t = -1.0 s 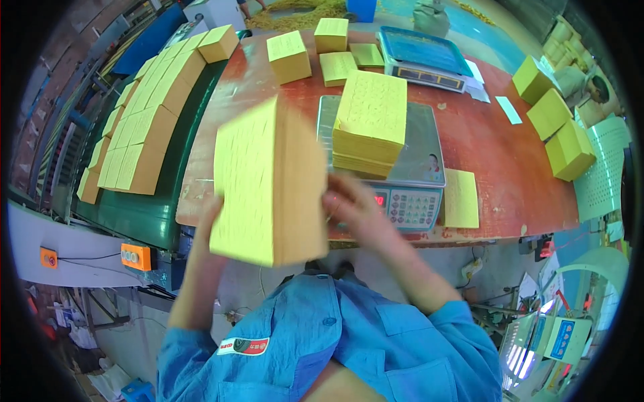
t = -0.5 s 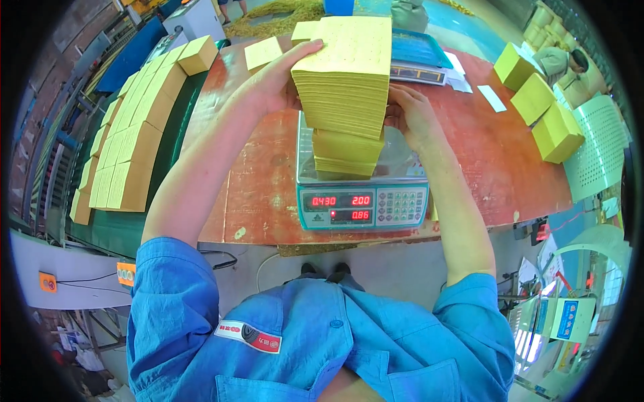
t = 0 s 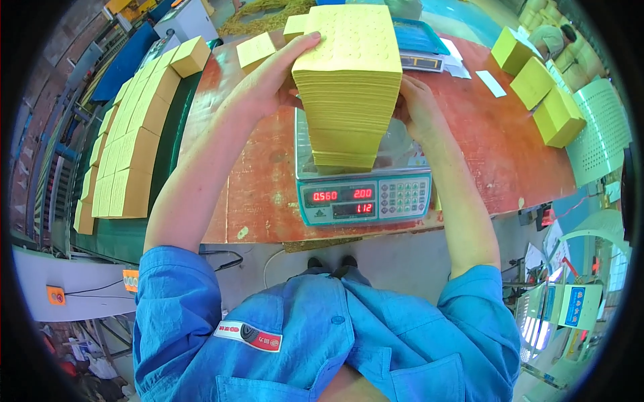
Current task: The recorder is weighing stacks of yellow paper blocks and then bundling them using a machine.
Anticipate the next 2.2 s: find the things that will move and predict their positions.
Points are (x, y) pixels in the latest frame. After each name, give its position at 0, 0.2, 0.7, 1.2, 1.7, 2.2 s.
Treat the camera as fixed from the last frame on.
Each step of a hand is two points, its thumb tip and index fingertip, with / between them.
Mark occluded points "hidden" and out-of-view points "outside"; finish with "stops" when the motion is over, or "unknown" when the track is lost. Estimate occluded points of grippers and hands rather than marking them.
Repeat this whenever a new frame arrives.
thick stack of yellow paper: (348, 68) (358, 64) (341, 74) (337, 70) (342, 60) (334, 68)
stack of yellow paper blocks: (345, 147) (345, 147) (345, 147) (345, 147) (346, 129) (343, 123)
left hand: (325, 36)/(327, 50) (330, 34)/(329, 47) (314, 44)/(321, 57) (282, 69)/(300, 72) (299, 61)/(324, 66) (232, 174)/(215, 161)
right hand: (391, 80)/(377, 78) (397, 77)/(382, 75) (386, 85)/(374, 81) (387, 82)/(378, 76) (381, 59)/(361, 69) (421, 191)/(408, 188)

